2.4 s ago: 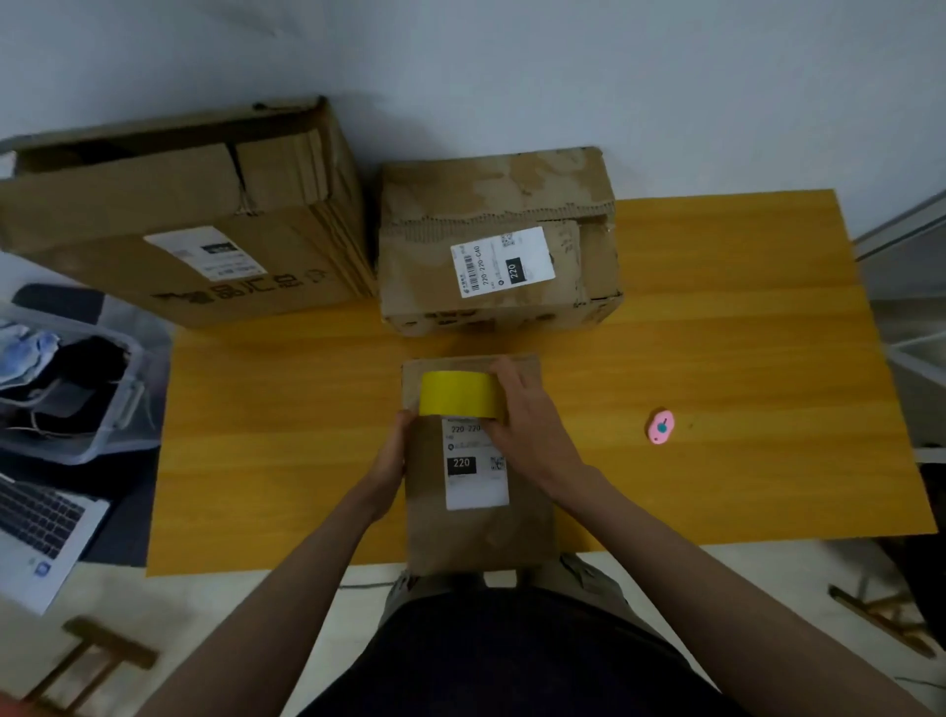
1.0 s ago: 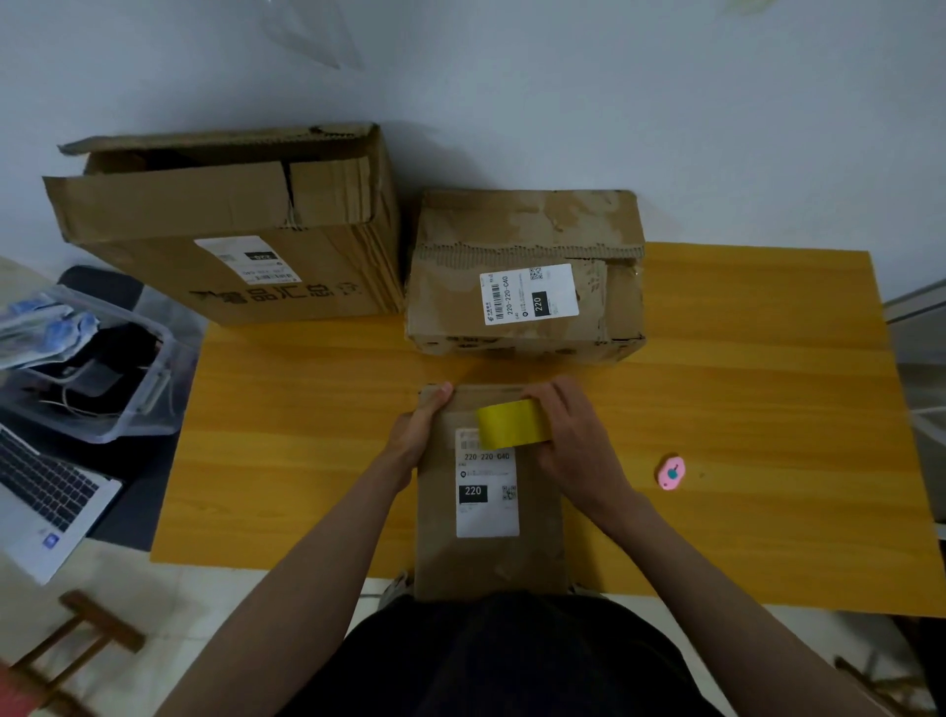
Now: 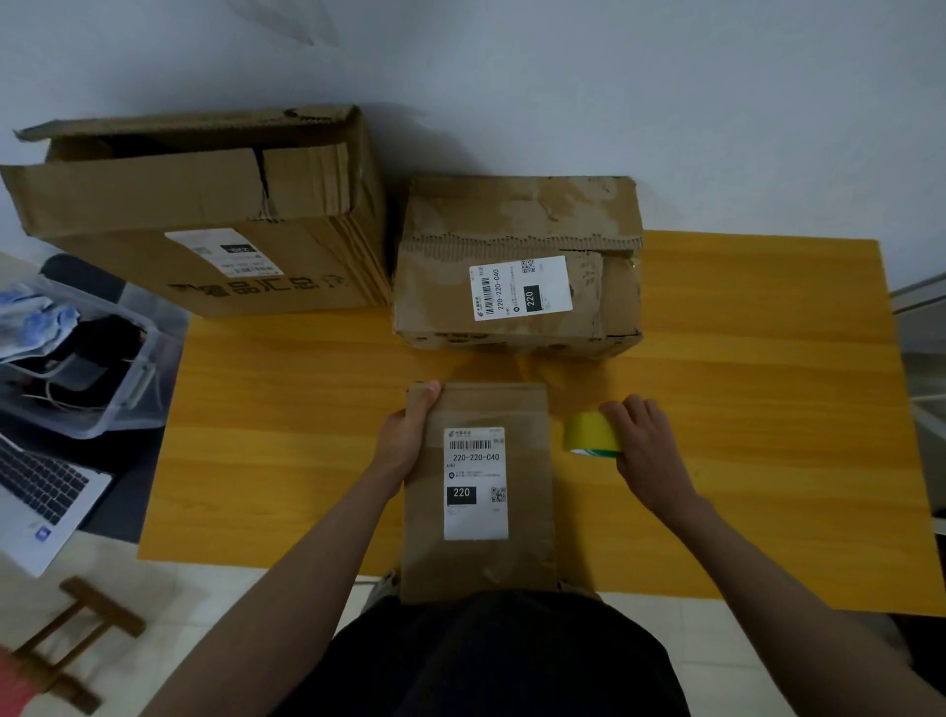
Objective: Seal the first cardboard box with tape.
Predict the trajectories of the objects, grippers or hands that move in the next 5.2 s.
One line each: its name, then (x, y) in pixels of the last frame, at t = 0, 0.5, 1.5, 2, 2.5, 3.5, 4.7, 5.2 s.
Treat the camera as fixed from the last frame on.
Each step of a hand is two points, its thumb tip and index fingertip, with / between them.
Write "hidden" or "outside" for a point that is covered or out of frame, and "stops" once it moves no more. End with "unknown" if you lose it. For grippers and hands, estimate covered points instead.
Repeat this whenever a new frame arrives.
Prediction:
small narrow cardboard box: (477, 492) (479, 491) (477, 477) (496, 500) (502, 513) (522, 481) (499, 482) (502, 483)
yellow tape roll: (593, 433) (580, 433) (572, 387) (591, 391) (616, 396) (606, 414) (564, 397) (545, 404)
left hand: (436, 385)/(444, 420) (467, 426)/(444, 434) (398, 402)/(436, 422) (403, 413)/(448, 425) (408, 424)/(454, 433) (450, 396)/(491, 413) (512, 454)/(476, 361) (564, 458)/(519, 380)
right hand: (629, 448)/(610, 413) (575, 449)/(597, 416) (578, 391)/(582, 364) (571, 408)/(559, 398) (624, 403)/(602, 400) (589, 425)/(600, 397) (575, 417)/(591, 370) (579, 421)/(573, 388)

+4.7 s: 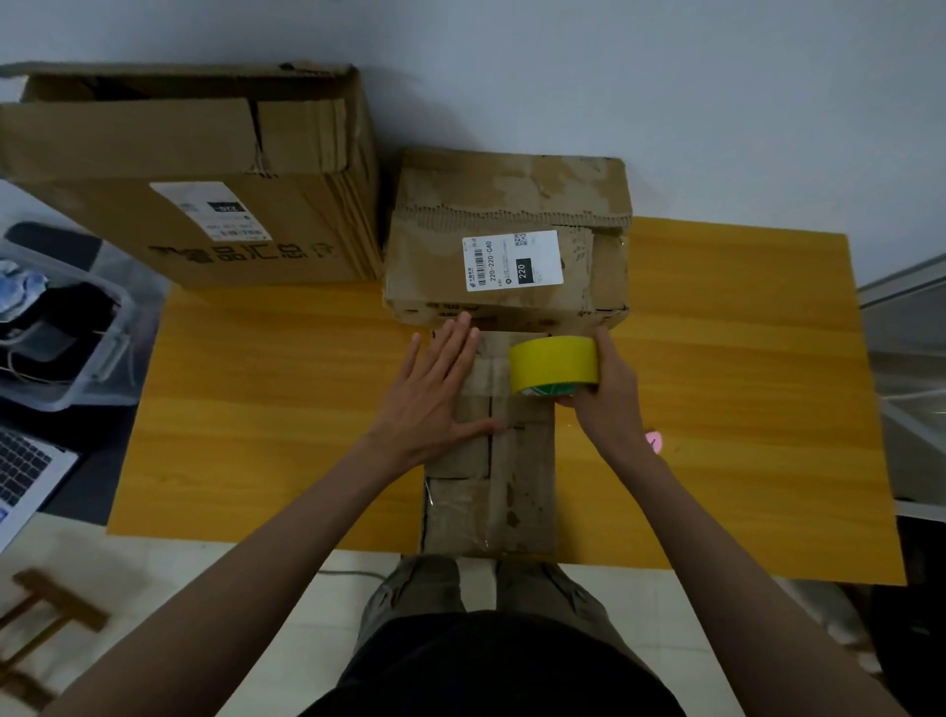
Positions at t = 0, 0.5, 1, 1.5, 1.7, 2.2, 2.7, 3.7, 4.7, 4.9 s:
small narrow cardboard box: (489, 446) (492, 447) (491, 445) (490, 445) (468, 445) (406, 438) (441, 448) (448, 440) (453, 444) (476, 438)
yellow tape roll: (554, 365) (538, 369) (556, 369) (593, 386) (569, 388) (410, 360) (413, 374) (568, 371) (548, 381) (580, 370)
left hand: (503, 418)/(469, 327) (554, 423)/(511, 347) (559, 427)/(505, 346) (558, 429)/(500, 346) (539, 429)/(477, 343) (362, 402)/(334, 349) (421, 402)/(389, 341) (425, 406)/(392, 340) (426, 402)/(410, 394) (443, 397)/(434, 396)
right hand: (565, 385)/(581, 339) (569, 387)/(564, 354) (577, 390)/(578, 359) (603, 403)/(608, 372) (575, 403)/(577, 375) (434, 380)/(443, 341) (441, 389)/(460, 357) (605, 383)/(590, 352) (521, 414)/(517, 410) (551, 389)/(544, 383)

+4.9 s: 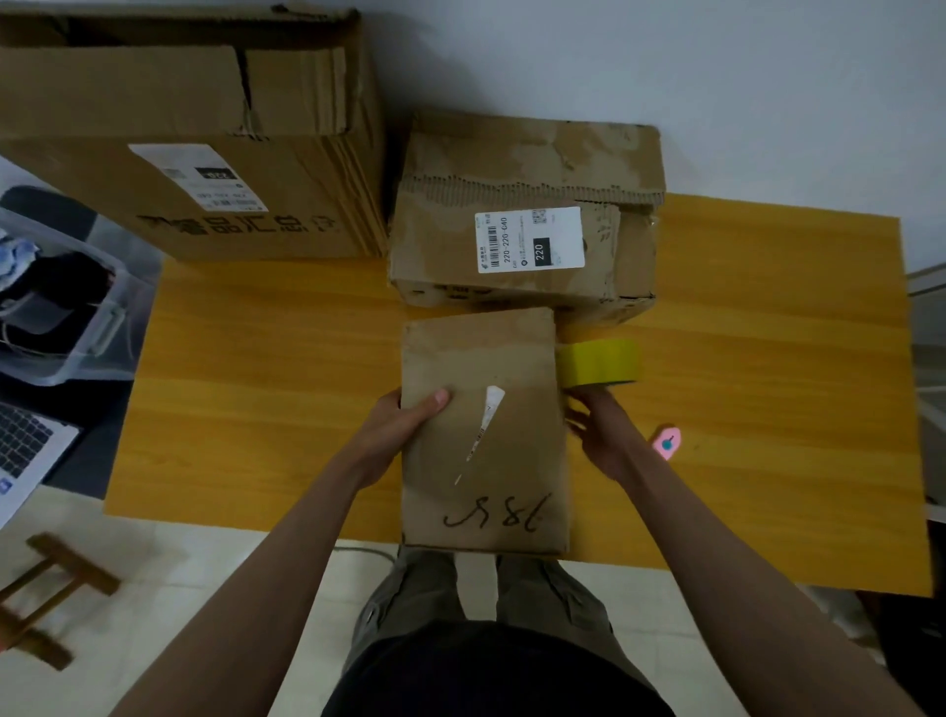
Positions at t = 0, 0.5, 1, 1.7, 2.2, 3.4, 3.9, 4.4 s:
small narrow cardboard box: (483, 432) (542, 450) (544, 450) (547, 444) (546, 448) (536, 464) (512, 488) (507, 494)
yellow tape roll: (599, 364) (541, 361) (542, 360) (669, 379) (651, 384) (632, 378) (578, 368) (572, 368)
small pink box cutter: (667, 442) (667, 442) (667, 442) (667, 442) hidden (658, 452) (665, 405) hidden
left hand: (449, 389)/(440, 385) (477, 381)/(465, 327) (546, 400)/(539, 331) (546, 406)/(543, 317) (592, 434)/(550, 339) (593, 413)/(584, 328) (565, 407)/(527, 352) (554, 409)/(523, 366)
right hand: (566, 382)/(558, 375) (562, 376)/(587, 348) (567, 376)/(583, 333) (705, 401)/(691, 360) (672, 396)/(665, 375) (667, 466)/(659, 453) (621, 402)/(635, 373) (604, 372)/(594, 341)

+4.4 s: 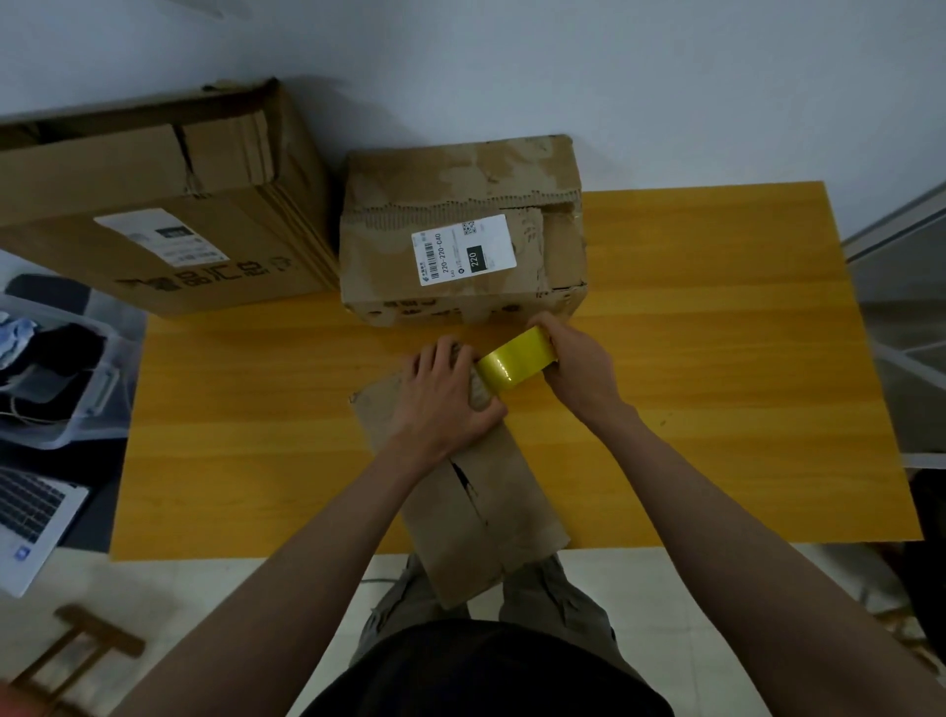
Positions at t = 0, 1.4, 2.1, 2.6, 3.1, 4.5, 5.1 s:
yellow tape roll: (517, 359) (521, 363) (524, 358) (523, 364) (559, 352) (563, 321) (536, 331)
small pink box cutter: hidden (519, 379) (508, 376) (553, 405) (586, 377) (598, 375) (600, 393)
left hand: (501, 398)/(471, 363) (509, 357)/(514, 365) (508, 355)/(516, 364) (512, 353)/(520, 353) (487, 398)/(485, 393) (534, 333)/(517, 308) (542, 319)/(522, 284)
right hand: (548, 359)/(532, 331) (516, 382)/(515, 381) (509, 373)/(511, 392) (533, 369)/(542, 388) (568, 344)/(580, 360) (577, 338)/(575, 347) (541, 387)/(574, 331)

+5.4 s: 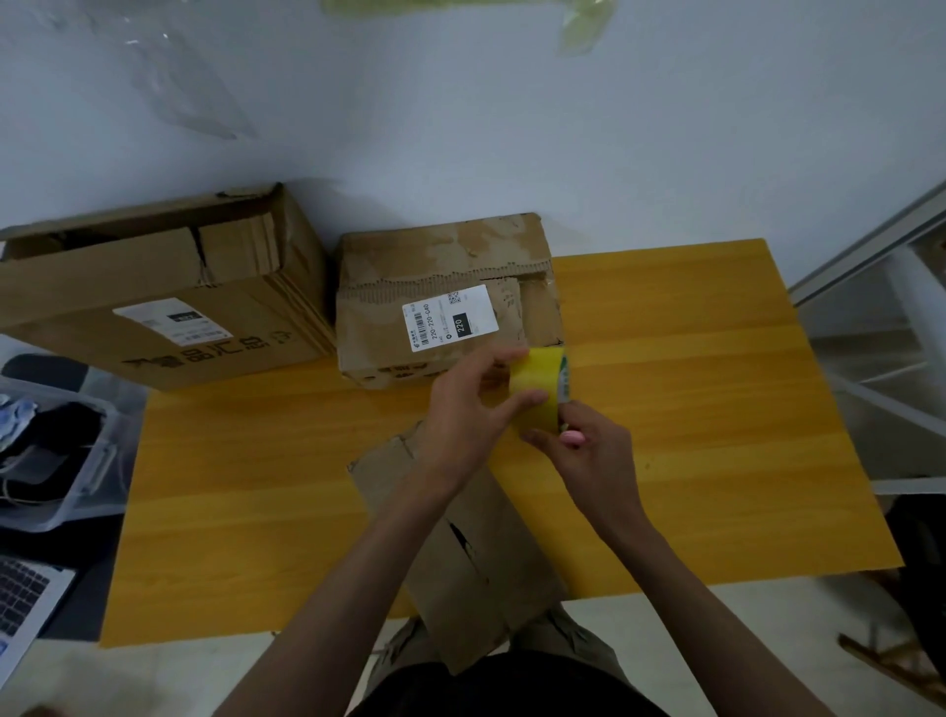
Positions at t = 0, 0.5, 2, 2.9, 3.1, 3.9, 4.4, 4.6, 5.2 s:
yellow tape roll: (540, 389) (533, 387) (539, 400) (537, 405) (540, 397) (531, 400) (527, 406) (526, 409) (537, 407)
small pink box cutter: (572, 438) (564, 434) (569, 449) (565, 453) (564, 447) (548, 450) (543, 455) (544, 460) (554, 459)
left hand: (544, 390)/(526, 349) (525, 390)/(507, 368) (527, 415)/(513, 388) (523, 422)/(508, 390) (523, 427)/(510, 409) (489, 387)/(490, 383) (482, 410)/(479, 405) (481, 411)/(477, 408) (501, 408)/(500, 387)
right hand: (527, 430)/(544, 436) (516, 423)/(540, 433) (522, 435)/(540, 450) (522, 438)/(546, 458) (523, 431)/(556, 456) (510, 443)/(525, 440) (505, 454)/(530, 460) (501, 456)/(535, 464) (511, 448)/(532, 455)

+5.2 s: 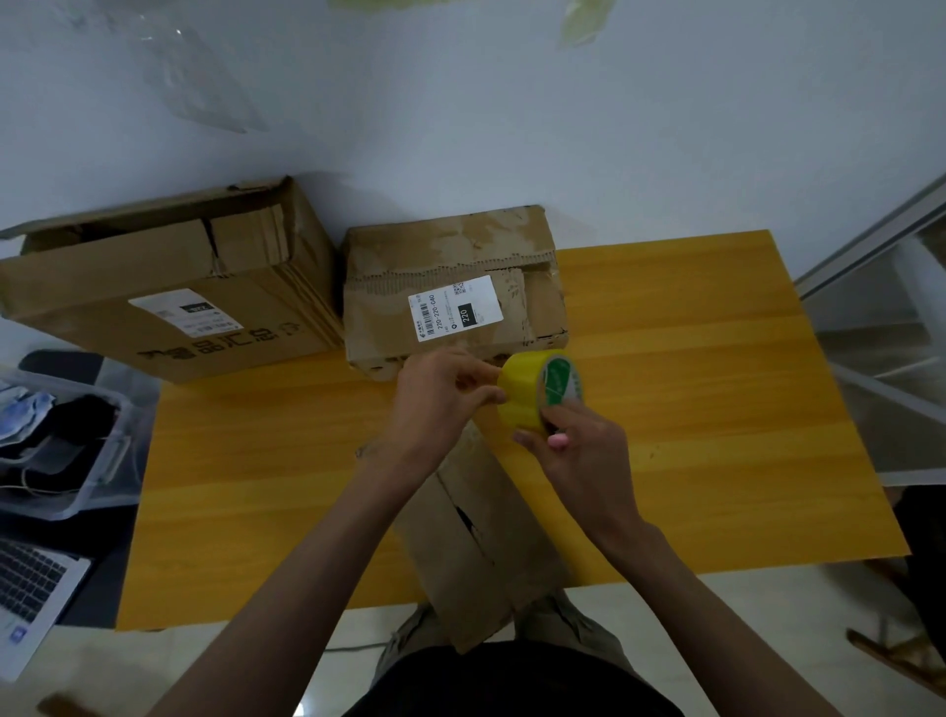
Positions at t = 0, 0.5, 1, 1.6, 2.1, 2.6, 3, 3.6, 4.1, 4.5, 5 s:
small narrow cardboard box: (467, 523) (467, 523) (467, 523) (467, 523) (467, 523) (467, 523) (463, 518) (482, 505) (473, 475) (467, 397) (468, 409)
yellow tape roll: (541, 390) (540, 391) (542, 393) (506, 392) (479, 369) (374, 372) (279, 427) (334, 501) (368, 470) (360, 523) (363, 522)
small pink box cutter: (557, 441) (551, 446) (561, 438) (554, 451) (523, 409) (489, 379) (477, 402) (517, 406) (559, 410) (575, 447) (601, 459)
left hand: (505, 391)/(504, 371) (492, 385)/(492, 387) (519, 403)/(502, 393) (477, 356)/(468, 360) (435, 329)/(429, 331) (352, 304)/(337, 309) (272, 376)/(252, 385) (385, 457)/(383, 449) (398, 428)/(421, 405) (399, 473)/(415, 470) (404, 472)/(408, 476)
right hand: (516, 430)/(536, 437) (515, 436)/(533, 432) (512, 430)/(541, 436) (513, 426)/(522, 422) (485, 390)/(500, 402) (451, 374)/(454, 348) (448, 419)/(451, 393) (491, 405)/(505, 380) (521, 415)/(524, 347) (541, 441)/(540, 417) (577, 461)/(586, 458)

